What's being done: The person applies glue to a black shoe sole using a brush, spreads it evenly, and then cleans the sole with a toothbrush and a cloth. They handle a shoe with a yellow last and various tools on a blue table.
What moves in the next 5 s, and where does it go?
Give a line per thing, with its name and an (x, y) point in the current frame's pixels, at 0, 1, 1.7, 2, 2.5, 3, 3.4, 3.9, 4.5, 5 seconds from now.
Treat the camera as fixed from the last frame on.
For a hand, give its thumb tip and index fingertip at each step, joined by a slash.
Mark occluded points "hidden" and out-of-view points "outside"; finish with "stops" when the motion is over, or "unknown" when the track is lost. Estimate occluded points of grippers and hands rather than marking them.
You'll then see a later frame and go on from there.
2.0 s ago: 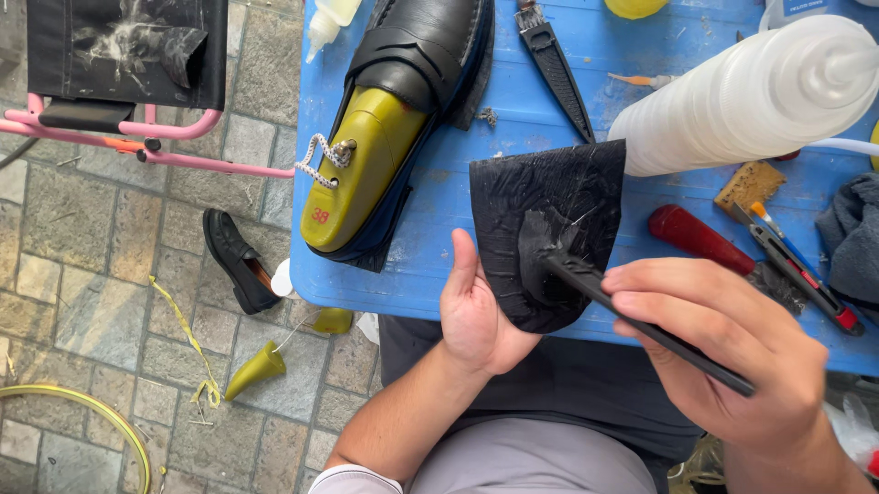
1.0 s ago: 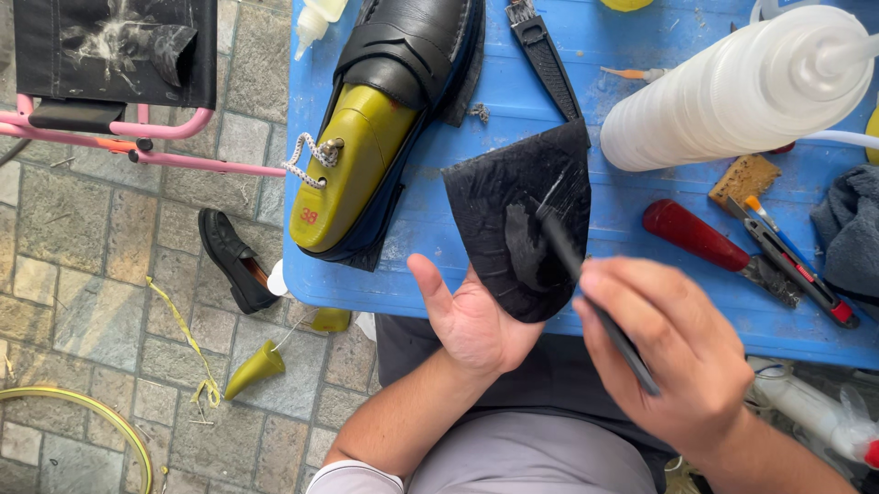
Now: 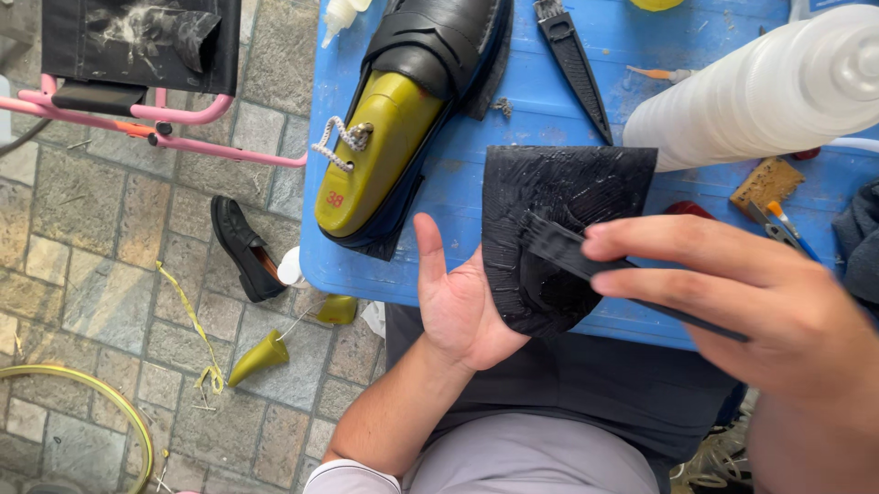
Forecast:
black rubber sole piece: (563, 231) (556, 226) (559, 235) (561, 236) (553, 230) (550, 232) (567, 250) (569, 278) (558, 295) (567, 286)
black-handled glue brush: (625, 277) (643, 306) (672, 240) (709, 218) (660, 305) (710, 281) (702, 301) (733, 292) (642, 310) (699, 266)
left hand: (414, 216)/(552, 192) (416, 223)/(544, 192) (418, 237)/(557, 209) (425, 236)/(550, 206) (414, 230)/(542, 201) (410, 228)/(535, 198) (423, 221)/(552, 207) (433, 219)/(556, 221) (442, 212)/(569, 233) (437, 218)/(561, 232)
right hand: (676, 310)/(613, 276) (635, 306)/(641, 290) (662, 241)/(672, 226) (682, 222)/(691, 214) (645, 319)/(645, 292) (689, 287)/(692, 264) (682, 322)/(667, 290) (723, 309)/(699, 283) (646, 335)/(627, 305) (667, 287)/(659, 251)

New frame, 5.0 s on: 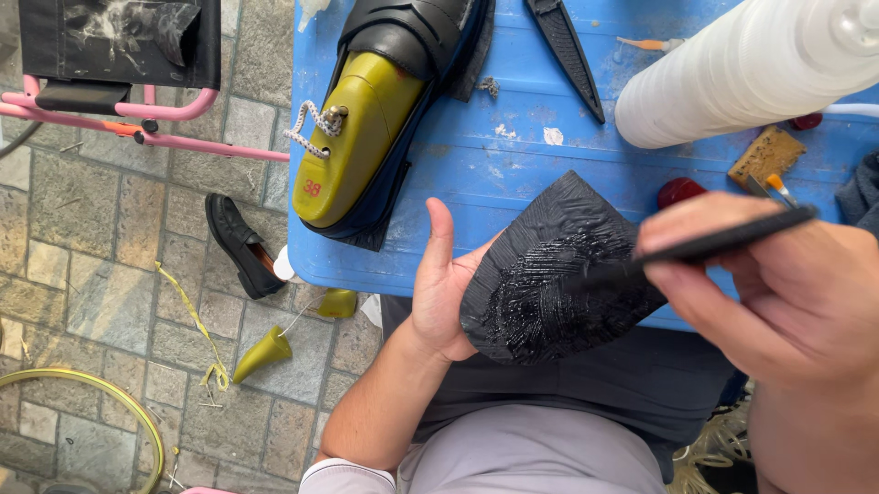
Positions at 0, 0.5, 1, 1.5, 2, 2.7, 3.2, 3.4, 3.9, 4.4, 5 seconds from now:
black rubber sole piece: (563, 272) (564, 277) (573, 266) (577, 257) (577, 283) (477, 278) (510, 270) (530, 270) stops
black-handled glue brush: (698, 247) (653, 280) (777, 263) (671, 347) (806, 331) (648, 238) (668, 242) (790, 234) (759, 256) (759, 265) (795, 283)
large white squeeze bottle: (750, 71) (750, 71) (750, 71) (750, 71) (750, 71) (750, 71) (772, 111) (756, 140) (732, 165) (739, 173) (767, 189)
left hand: (428, 204)/(557, 217) (421, 205)/(563, 224) (406, 224)/(550, 220) (412, 251)/(556, 224) (407, 292)/(535, 253) (373, 255)/(475, 218) (415, 248)/(509, 227) (444, 245)/(539, 229) (454, 244)/(551, 233) unknown
right hand: (664, 270)/(656, 232) (654, 298)/(640, 262) (775, 270)/(798, 243) (651, 328)/(679, 320) outside/(843, 350) (807, 151)/(639, 122) outside/(768, 90) outside/(761, 148) (793, 232)/(729, 190) (806, 240)/(736, 194) (846, 265)/(765, 225)

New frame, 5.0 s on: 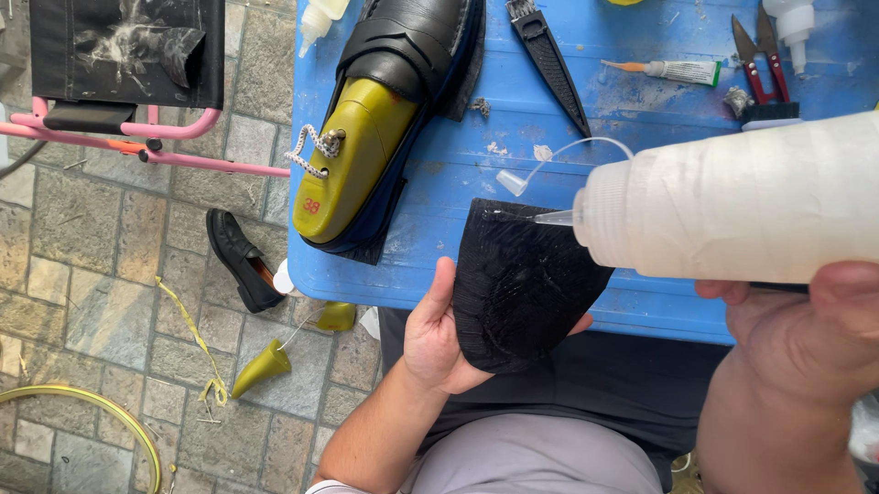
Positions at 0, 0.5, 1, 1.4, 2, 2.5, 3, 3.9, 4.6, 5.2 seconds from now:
black rubber sole piece: (527, 280) (531, 280) (517, 284) (514, 286) (506, 284) (532, 314) (532, 314) (531, 310) (534, 308) (525, 301)
black-handled glue brush: (783, 288) (840, 310) (805, 293) (672, 242) (678, 267) (740, 266) (647, 194) (694, 216) (737, 235) (772, 261)
large white squeeze bottle: (749, 199) (793, 228) (808, 216) (735, 91) stops
left hand: (442, 251)/(539, 235) (436, 252)/(533, 234) (421, 254)/(520, 234) (409, 262)/(514, 237) (410, 258)/(507, 237) (450, 281)/(542, 283) (452, 277)/(542, 279) (449, 277)/(542, 279) (451, 273)/(541, 274) (441, 268)/(537, 263)
right hand: (829, 270)/(753, 231) outside/(790, 223) outside/(838, 215) (763, 107)/(680, 102) (803, 172)/(668, 193) outside/(768, 207) (619, 208)/(627, 176) (667, 221)/(679, 185) (720, 227)/(738, 195) (781, 239)/(792, 213)

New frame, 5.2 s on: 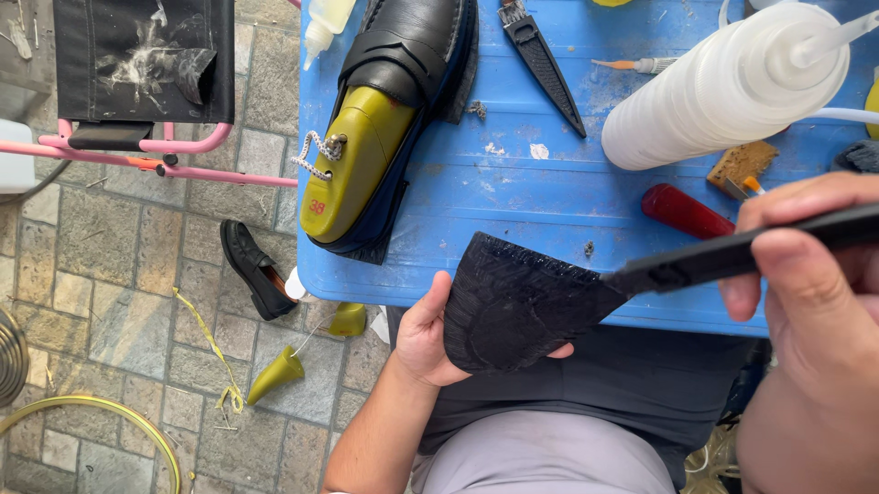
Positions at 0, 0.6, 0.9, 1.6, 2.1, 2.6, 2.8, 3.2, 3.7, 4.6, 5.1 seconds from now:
black rubber sole piece: (522, 299) (519, 287) (520, 273) (515, 270) (523, 260) (535, 257) (538, 253) (533, 243) (539, 251) (529, 233) (507, 230)
black-handled glue brush: (753, 251) (777, 258) (673, 346) (643, 314) (606, 338) (591, 334) (566, 281) (598, 344) (630, 286) (711, 326) (676, 296)
left hand: (440, 269)/(532, 263) (430, 262)/(519, 244) (428, 253)/(524, 225) (425, 255)/(517, 223) (435, 250)/(513, 225) (450, 247)/(528, 243) (443, 243)/(533, 231) (404, 239)/(519, 210) (412, 243)/(532, 218) (381, 229)/(526, 189) (379, 225)/(494, 190)
right hand: (760, 230)/(769, 204) (830, 259)/(796, 264) (640, 335)/(678, 328) (620, 303)/(643, 301) (588, 337)/(594, 327) (554, 328)/(569, 307) (548, 298)/(551, 270) (567, 361)/(566, 326) (604, 281)/(617, 260) (751, 342)/(741, 319) (733, 268)/(699, 280)

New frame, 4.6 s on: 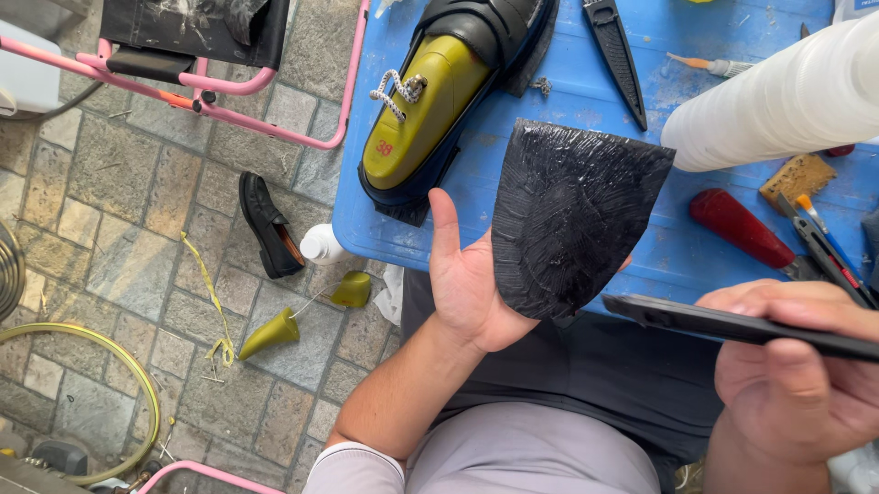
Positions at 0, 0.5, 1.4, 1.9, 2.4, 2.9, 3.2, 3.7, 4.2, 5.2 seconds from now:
black rubber sole piece: (574, 211) (547, 208) (529, 222) (568, 220) (578, 218) (596, 201) (587, 202) (585, 215) (582, 209) (513, 257)
black-handled glue brush: (749, 328) (710, 297) (699, 242) outside outside outside outside outside outside (730, 223)
large white squeeze bottle: (783, 93) (783, 93) (782, 137) (803, 205) (792, 211) (764, 282) (787, 303) (816, 208) (840, 212) (808, 92)
left hand: (423, 187)/(575, 168) (418, 185)/(540, 166) (394, 215)/(524, 200) (437, 200)/(579, 200) (446, 198)/(587, 193) (443, 194)/(589, 191) (439, 189)/(580, 179) (445, 191)/(589, 190) (441, 191)/(579, 187) (348, 245)/(501, 198)
right hand: (791, 347)/(782, 325) (776, 275)/(736, 285) outside/(795, 118) (813, 268)/(839, 166) (768, 259)/(834, 177) (765, 334)/(837, 219) (835, 359)/(849, 246) (868, 280)/(838, 183) outside/(878, 181) (820, 124)/(658, 131)

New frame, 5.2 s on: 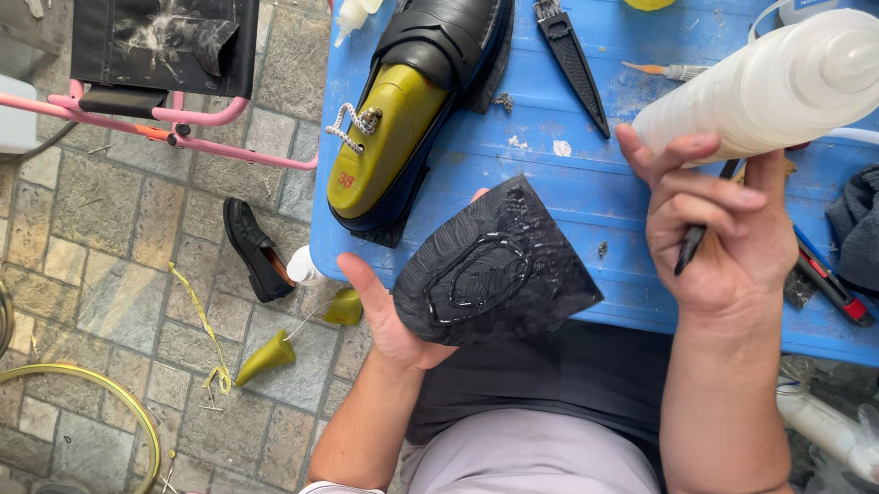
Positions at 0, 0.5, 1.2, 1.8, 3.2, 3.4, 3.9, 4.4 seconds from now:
black rubber sole piece: (497, 265) (533, 286) (579, 265) (552, 243) (570, 275) (582, 282) (568, 295) (571, 299)
black-handled glue brush: (703, 220) (658, 326) (684, 329) (811, 343) (754, 248) (761, 209) (738, 243) (755, 247)
left hand: (334, 262)/(482, 208) (382, 223)/(527, 228) (404, 228)/(522, 206) (419, 217)/(540, 193) (434, 226)/(572, 234) (440, 221)/(582, 246) (437, 214)/(574, 256) (454, 217)/(577, 259)
right hand: (779, 121)/(628, 136) (727, 333)/(588, 253) (732, 373)/(630, 248) (849, 334)/(783, 322) (758, 239)/(745, 222) (751, 210)/(740, 199) (753, 229)/(731, 222) (757, 250)/(755, 231)

